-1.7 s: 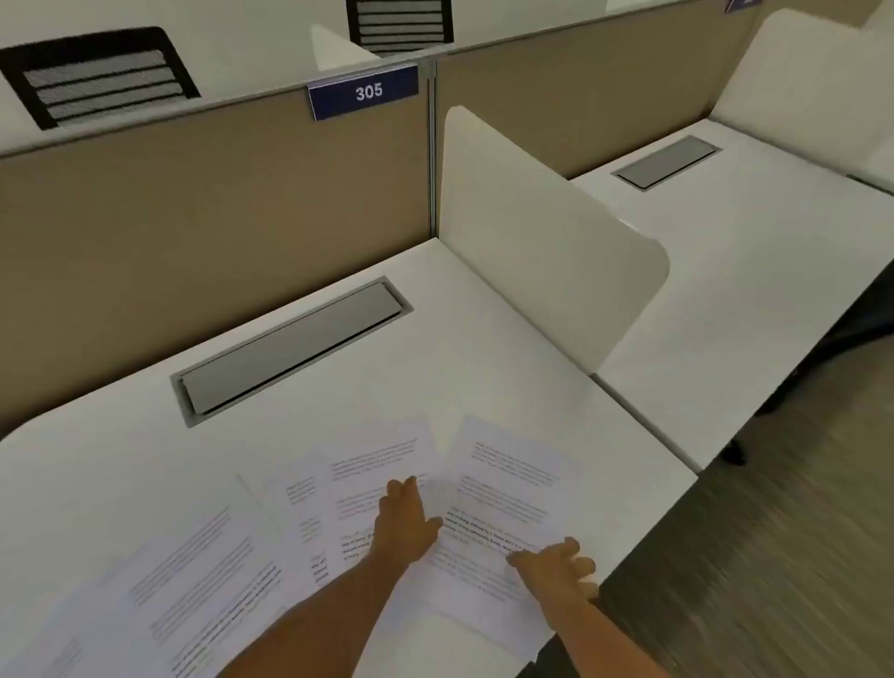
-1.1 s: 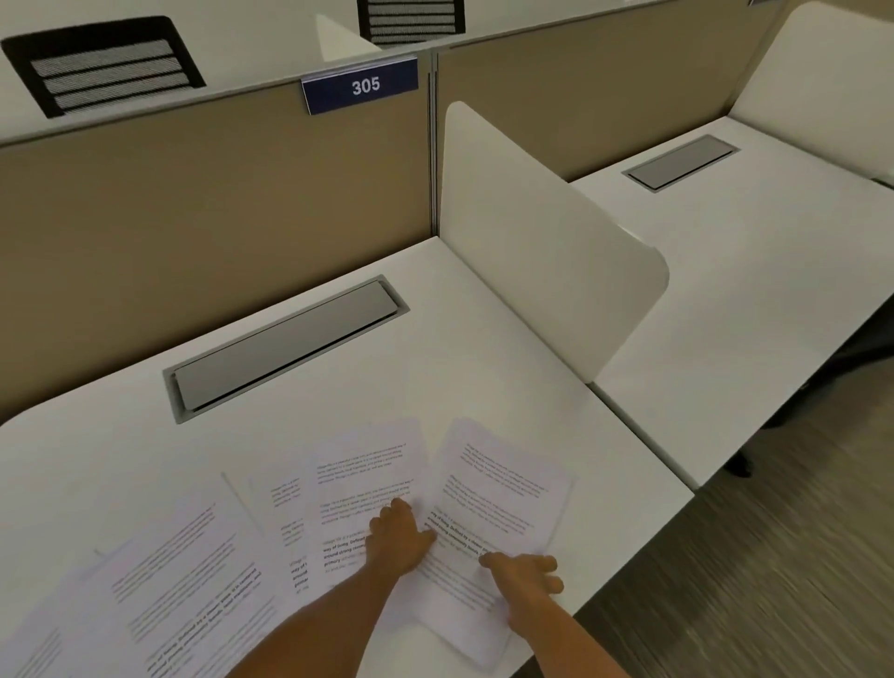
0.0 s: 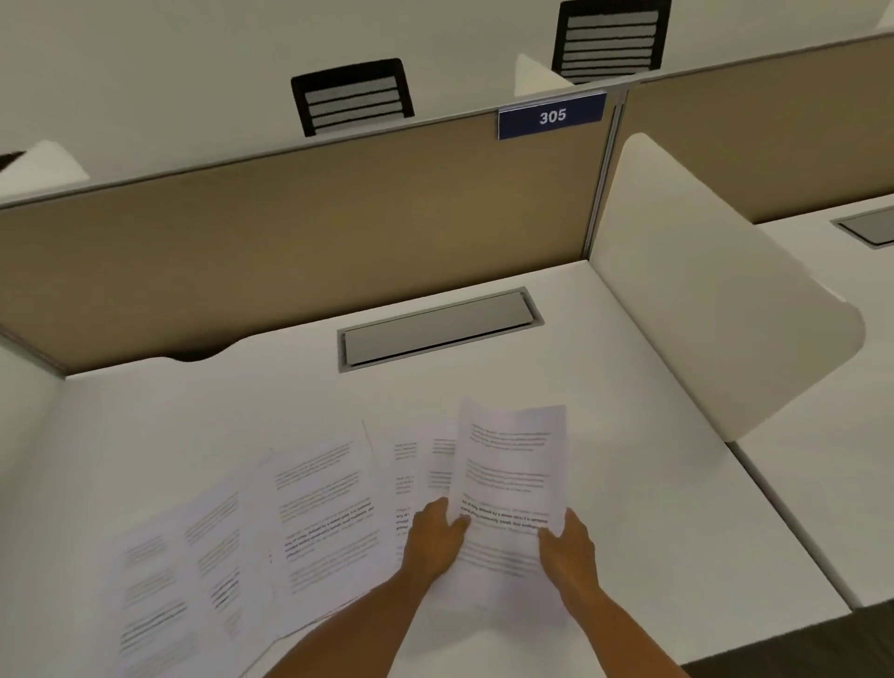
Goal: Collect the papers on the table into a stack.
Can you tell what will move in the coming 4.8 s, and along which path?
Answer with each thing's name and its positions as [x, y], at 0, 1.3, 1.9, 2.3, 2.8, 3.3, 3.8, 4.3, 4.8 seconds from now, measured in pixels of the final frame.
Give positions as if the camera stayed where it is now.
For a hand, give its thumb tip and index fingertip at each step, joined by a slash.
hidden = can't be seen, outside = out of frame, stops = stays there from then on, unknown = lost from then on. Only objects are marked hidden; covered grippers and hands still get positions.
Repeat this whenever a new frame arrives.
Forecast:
stack of printed white papers: [507, 506] [462, 509] [449, 502] [439, 505] [441, 504] [438, 496] [378, 502] [327, 511] [333, 516]
left hand: [467, 513]/[463, 506] [429, 517]/[409, 500] [415, 517]/[411, 500] [404, 519]/[405, 509] [404, 520]/[402, 509] [405, 512]/[390, 495] [342, 522]/[335, 515] [290, 537]/[285, 537] [299, 541]/[282, 548]
right hand: [544, 529]/[557, 506] [493, 519]/[526, 500] [486, 507]/[487, 494] [465, 501]/[469, 493] [467, 506]/[489, 497] [460, 511]/[483, 500] [410, 496]/[408, 481] [360, 494]/[356, 486] [361, 496]/[362, 493]

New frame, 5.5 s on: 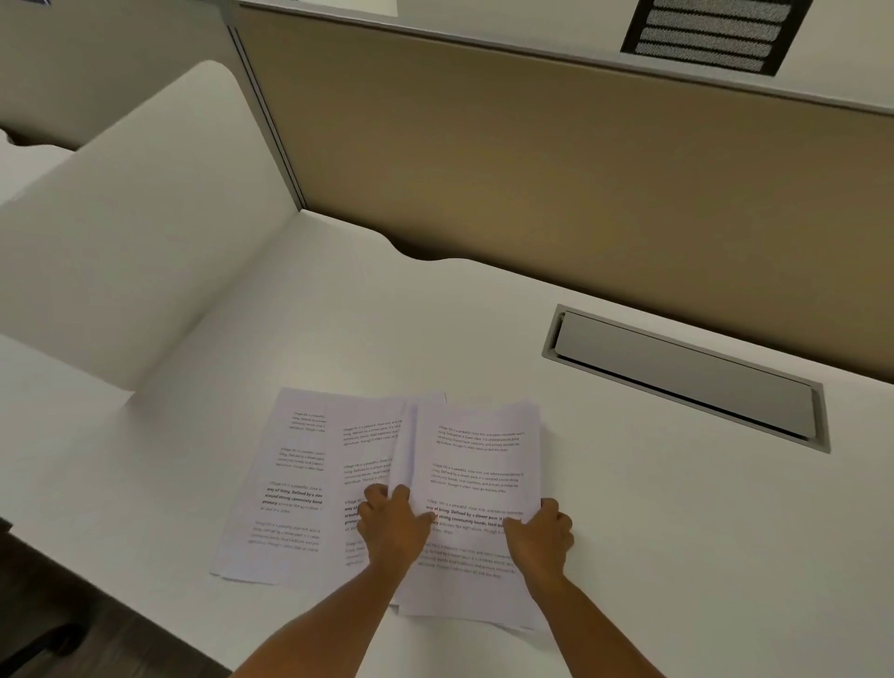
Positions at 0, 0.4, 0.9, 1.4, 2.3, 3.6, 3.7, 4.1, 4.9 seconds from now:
stack of printed white papers: [474, 512] [472, 511] [491, 518] [441, 560] [394, 496] [328, 496] [319, 492] [313, 489] [310, 490]
left hand: [435, 510]/[406, 494] [441, 505]/[429, 484] [449, 532]/[447, 500] [392, 568]/[385, 528] [356, 500]/[337, 490] [287, 489]/[284, 464] [279, 486]/[278, 465] [269, 475]/[263, 464] [275, 475]/[254, 458]
right hand: [506, 523]/[536, 506] [504, 521]/[530, 506] [523, 543]/[532, 510] [484, 570]/[493, 531] [428, 493]/[446, 481] [359, 490]/[355, 477] [351, 490]/[346, 478] [346, 490]/[364, 477] [331, 490]/[358, 481]

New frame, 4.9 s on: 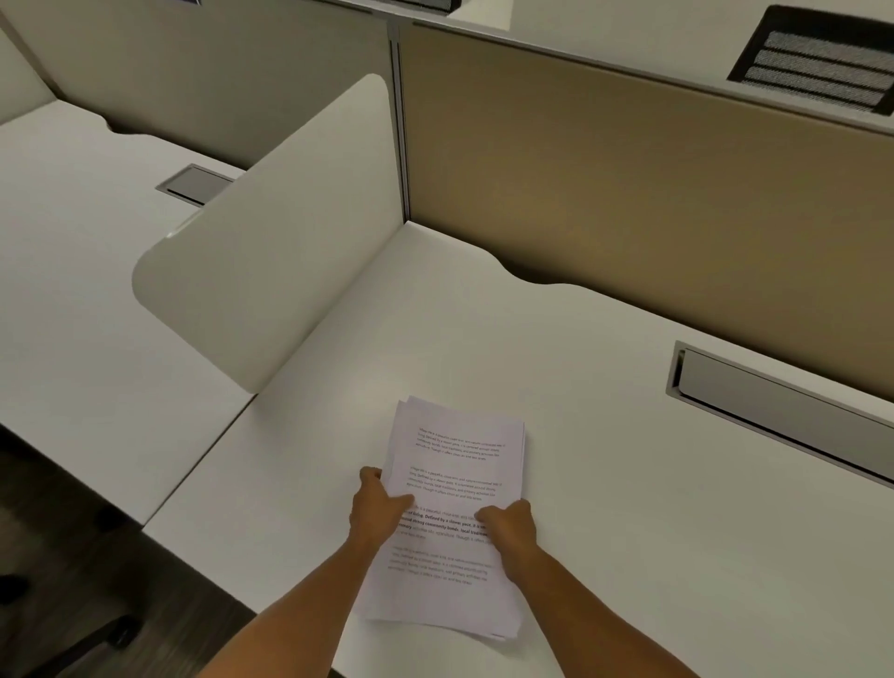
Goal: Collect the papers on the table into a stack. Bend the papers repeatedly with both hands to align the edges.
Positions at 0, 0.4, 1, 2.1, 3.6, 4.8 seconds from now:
stack of printed white papers: [448, 517] [467, 527] [641, 593] outside [754, 664] [716, 629]
left hand: [414, 499]/[388, 477] [431, 520]/[429, 494] [592, 598]/[584, 544] [692, 663]/[681, 613] [708, 638]/[683, 588] [658, 637]/[669, 610]
right hand: [475, 520]/[492, 511] [496, 510]/[504, 507] [704, 629]/[707, 593] outside/[784, 648] outside/[817, 634] [765, 668]/[767, 647]

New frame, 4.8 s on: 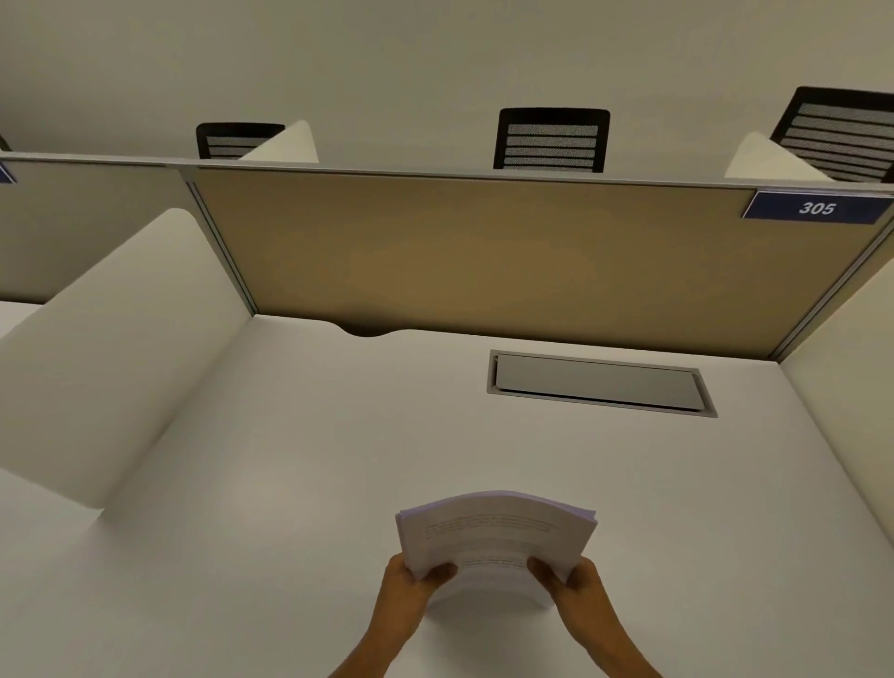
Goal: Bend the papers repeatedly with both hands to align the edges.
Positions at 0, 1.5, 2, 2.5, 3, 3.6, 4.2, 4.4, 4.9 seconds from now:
stack of printed white papers: [492, 545] [485, 530] [484, 533] [481, 548] [480, 548] [479, 548] [507, 511] [513, 514] [496, 501]
left hand: [456, 572]/[453, 544] [426, 533]/[421, 517] [423, 542]/[414, 522] [415, 547]/[415, 534] [413, 550]/[409, 527] [415, 553]/[409, 535] [478, 501]/[481, 494] [483, 485]/[483, 487] [455, 477]/[459, 474]
right hand: [531, 561]/[526, 543] [556, 554]/[553, 538] [550, 543]/[550, 531] [549, 554]/[552, 537] [549, 556]/[548, 538] [549, 552]/[545, 545] [537, 471]/[522, 463] [528, 469]/[516, 465] [545, 499]/[537, 474]

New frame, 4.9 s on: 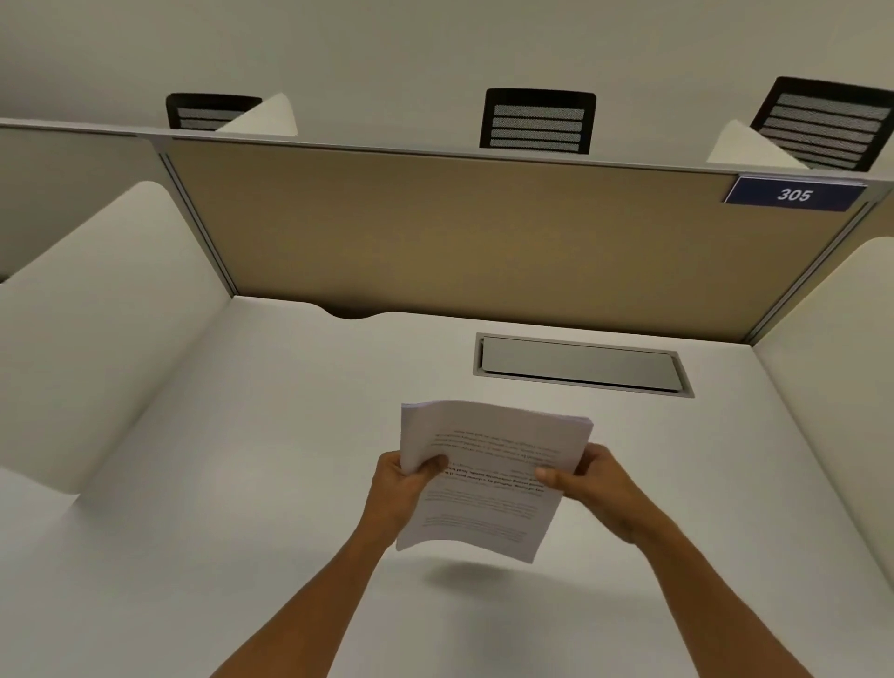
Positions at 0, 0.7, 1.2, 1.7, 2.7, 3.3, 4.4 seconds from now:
stack of printed white papers: [486, 477] [472, 486] [470, 488] [471, 494] [484, 506] [469, 511] [462, 520]
left hand: [445, 454]/[449, 451] [437, 482]/[434, 470] [435, 487]/[432, 466] [435, 494]/[432, 478] [438, 476]/[448, 476] [396, 505]/[403, 496] [386, 519]/[392, 501]
right hand: [534, 474]/[526, 450] [515, 484]/[509, 490] [513, 491]/[505, 482] [517, 501]/[506, 493] [521, 484]/[513, 486] [546, 501]/[530, 496] [540, 519]/[528, 507]

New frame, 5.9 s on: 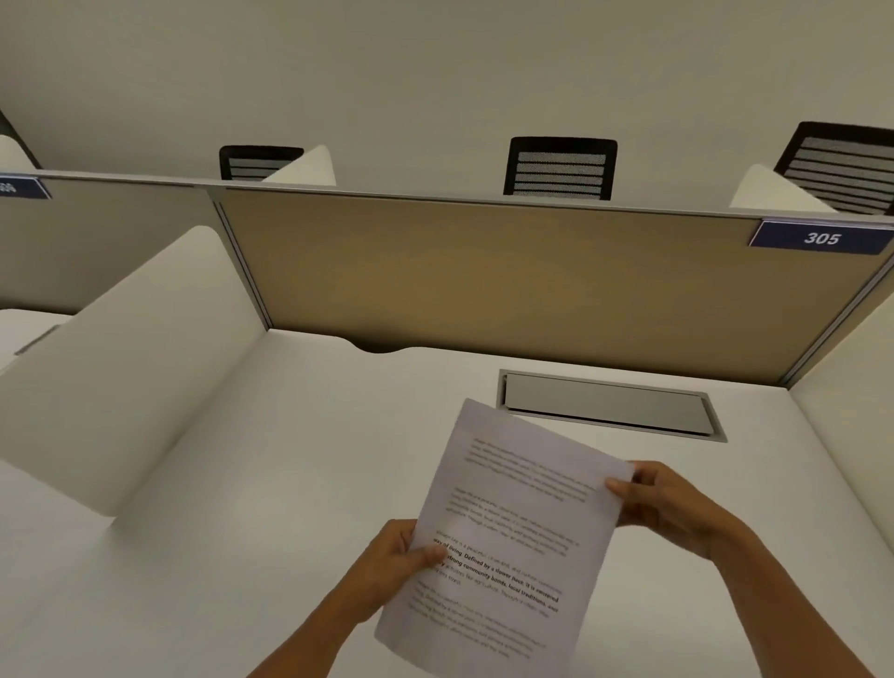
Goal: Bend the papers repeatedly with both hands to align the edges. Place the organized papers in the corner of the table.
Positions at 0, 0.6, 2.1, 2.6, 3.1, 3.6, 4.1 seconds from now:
stack of printed white papers: [508, 545] [485, 529] [470, 530] [398, 476] [309, 417] [271, 389] [273, 386]
left hand: [452, 548]/[456, 542] [441, 518]/[445, 501] [418, 559]/[424, 543] [342, 487]/[345, 485] [259, 416]/[258, 415] [231, 391]/[227, 390] [233, 387]/[229, 388]
right hand: [603, 481]/[583, 481] [542, 527]/[528, 530] [527, 566]/[512, 566] [446, 506]/[440, 510] [349, 433]/[343, 438] [303, 400]/[298, 402] [301, 400]/[295, 399]

